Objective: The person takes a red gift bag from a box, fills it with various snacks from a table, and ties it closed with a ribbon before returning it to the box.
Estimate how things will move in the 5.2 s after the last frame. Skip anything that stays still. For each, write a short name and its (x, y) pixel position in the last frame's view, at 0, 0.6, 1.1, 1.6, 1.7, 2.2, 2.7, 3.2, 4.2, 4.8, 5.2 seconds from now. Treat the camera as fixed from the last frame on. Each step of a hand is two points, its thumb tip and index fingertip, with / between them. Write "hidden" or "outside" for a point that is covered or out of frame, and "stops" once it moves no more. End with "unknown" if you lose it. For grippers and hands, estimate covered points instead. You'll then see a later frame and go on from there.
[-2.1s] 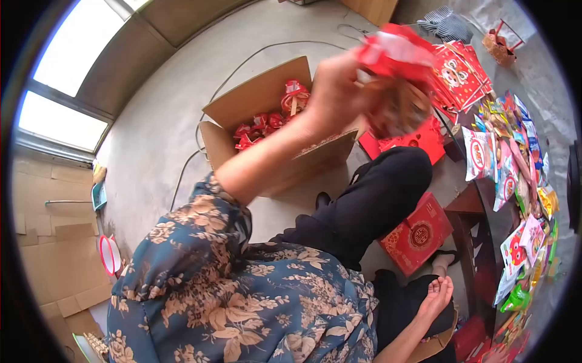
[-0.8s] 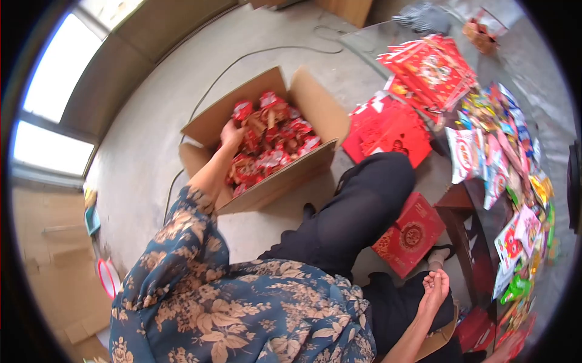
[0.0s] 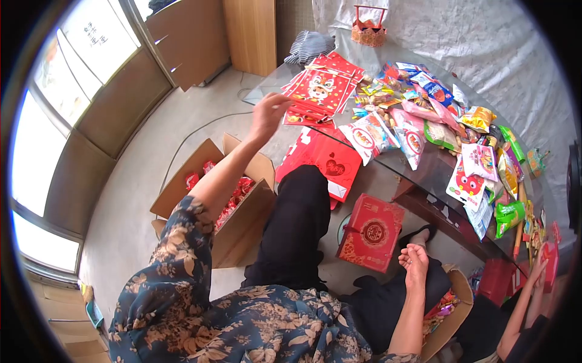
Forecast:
red gift bag with lion print: (318, 91) (322, 92) (394, 151) (389, 244) (388, 245) (386, 236) (383, 242) (386, 239) (380, 240) (381, 239) (380, 234)
left hand: (289, 102)/(290, 99) (321, 98)/(321, 98) (380, 201)/(393, 197) (367, 282)/(373, 278) (364, 280)/(368, 276) (387, 222)/(394, 214) (387, 226)/(393, 221) (384, 238)/(390, 234) (373, 248)/(379, 245) (371, 253)/(375, 250) (380, 243)/(383, 238)
right hand: (411, 247)/(409, 246) (405, 246)/(401, 246) (419, 231)/(396, 228) (416, 233)/(394, 228) (407, 235)/(399, 232) (406, 239)/(402, 233) (396, 240)/(393, 236) (406, 237)/(406, 226) (398, 247)/(396, 236) (376, 248)/(379, 241) (399, 231)/(397, 224)

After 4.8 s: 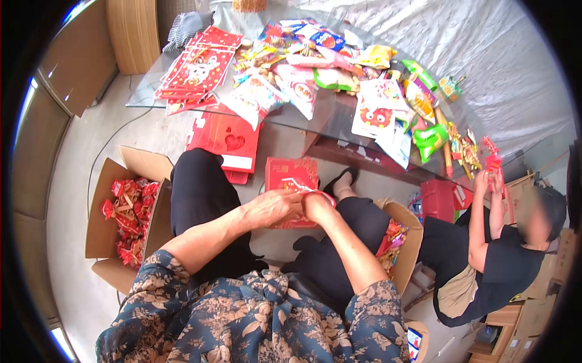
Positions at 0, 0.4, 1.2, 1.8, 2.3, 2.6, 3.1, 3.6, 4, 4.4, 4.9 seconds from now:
red gift bag with lion print: (298, 198) (293, 194) (288, 186) (287, 180) (288, 182) (289, 182) (292, 181) (291, 181) (292, 181) (288, 177) (287, 179)
pink snack packet: (338, 59) (338, 59) (338, 59) (333, 49) (385, 71) (366, 69) stops
pink snack packet with white back: (307, 61) (307, 61) (307, 61) (307, 61) (307, 61) (307, 61) (307, 61) (307, 61) (307, 61) (300, 58) (391, 74)
left hand: (292, 215)/(294, 211) (297, 202)/(298, 196) (289, 195)/(288, 191) (289, 189)/(288, 186) (290, 191)/(291, 187) (291, 191)/(289, 187) (293, 192)/(292, 187) (293, 190)/(293, 186) stops
right hand: (298, 207)/(299, 199) (311, 185)/(307, 179) (332, 95)/(328, 88) (345, 73)/(347, 64) (396, 85)/(401, 81) (351, 70)/(349, 59) (332, 70)/(326, 65) (327, 76)/(328, 65) (302, 60)/(310, 47) (302, 62)/(302, 52) (387, 68)/(385, 57)

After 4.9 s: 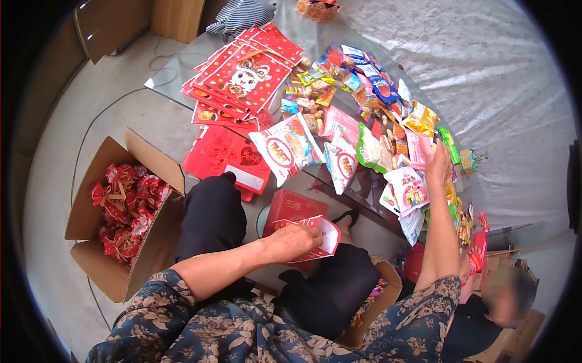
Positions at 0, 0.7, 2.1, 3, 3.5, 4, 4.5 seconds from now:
small red wrapped candies: hidden (399, 131) (400, 118) (334, 231) hidden hidden hidden
right hand: (434, 150)/(438, 138) (403, 140)/(403, 130) (407, 108)/(408, 104) (341, 219)/(340, 213) (358, 221)/(355, 215) (351, 173)/(369, 159) (360, 158)/(360, 153)

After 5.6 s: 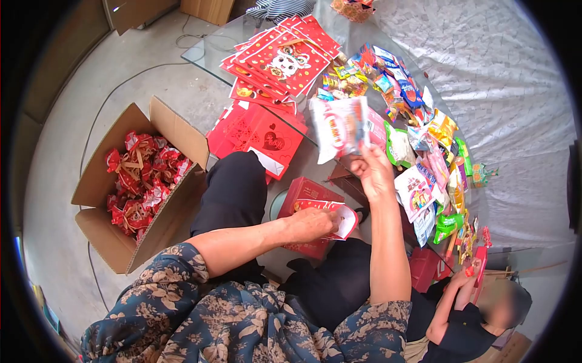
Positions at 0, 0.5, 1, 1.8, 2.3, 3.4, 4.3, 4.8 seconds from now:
red gift bag with lion print: (327, 221) (330, 222) (325, 218) (327, 216) (331, 221) (328, 228) (340, 236) (346, 234)
white puffy snack bag with red oval logo: (339, 128) (435, 153) stops
handful of small candies and peanuts: (344, 108) (344, 108) (338, 99) (365, 114) (363, 210) hidden hidden hidden
left hand: (324, 229)/(329, 226) (330, 236)/(331, 231) (323, 230)/(326, 228) (322, 229)/(330, 223) (323, 232)/(325, 229) (319, 239)/(321, 237) (328, 248)/(331, 246) (332, 247)/(337, 245)
right hand: (365, 145)/(361, 146) (362, 129)/(368, 123) (323, 100)/(334, 88) (382, 90)/(378, 92) (373, 195)/(371, 196) (346, 230)/(347, 228) (431, 241)/(431, 236) (436, 221)/(446, 217)

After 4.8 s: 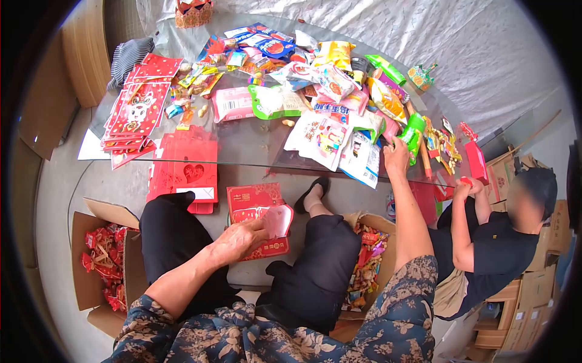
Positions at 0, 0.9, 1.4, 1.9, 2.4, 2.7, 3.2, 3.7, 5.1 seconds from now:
red gift bag with lion print: (267, 223) (266, 221) (262, 227) (251, 232) (240, 232) (239, 232) (236, 232) (236, 234) (242, 236)
pink snack packet with white back: (389, 125) (406, 129) (424, 127) (347, 201) (268, 236) (261, 224) (262, 220) (259, 226) (251, 234)
left hand: (260, 243)/(264, 238) (261, 240)/(259, 237) (259, 242)/(260, 239) (247, 247)/(246, 244) (245, 249)/(246, 246) (242, 251)/(246, 248) (241, 252)/(248, 250) (245, 252)/(250, 250) (245, 250)/(246, 248)
right hand: (385, 148)/(393, 138) (414, 135)/(418, 131) (437, 141)/(439, 145) (384, 214)/(388, 214) (303, 233)/(307, 234) (291, 222)/(295, 223) (291, 215)/(294, 218) (286, 227)/(289, 230) (264, 247)/(263, 248)

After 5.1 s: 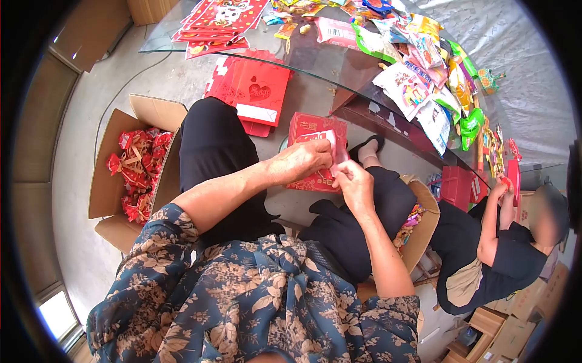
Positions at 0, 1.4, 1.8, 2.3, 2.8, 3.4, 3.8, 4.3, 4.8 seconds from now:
red gift bag with lion print: (318, 154) (338, 158) (334, 157) (323, 153) (326, 154) (324, 156) (324, 156) (321, 154) (324, 150)
left hand: (317, 169)/(320, 168) (334, 161)/(334, 153) (326, 158)/(323, 152) (318, 152)/(314, 147) (323, 155)/(318, 150) (322, 168)/(312, 165) (326, 161)/(331, 171) (325, 157)/(329, 164) (324, 156)/(329, 164)
right hand: (336, 172)/(335, 173) (379, 145)/(375, 145) (349, 175)/(343, 175) (326, 181)/(324, 181) (318, 175)/(325, 169) (324, 168)/(313, 173) (317, 176)/(307, 187) (314, 179)/(302, 187) (318, 169)/(308, 179)

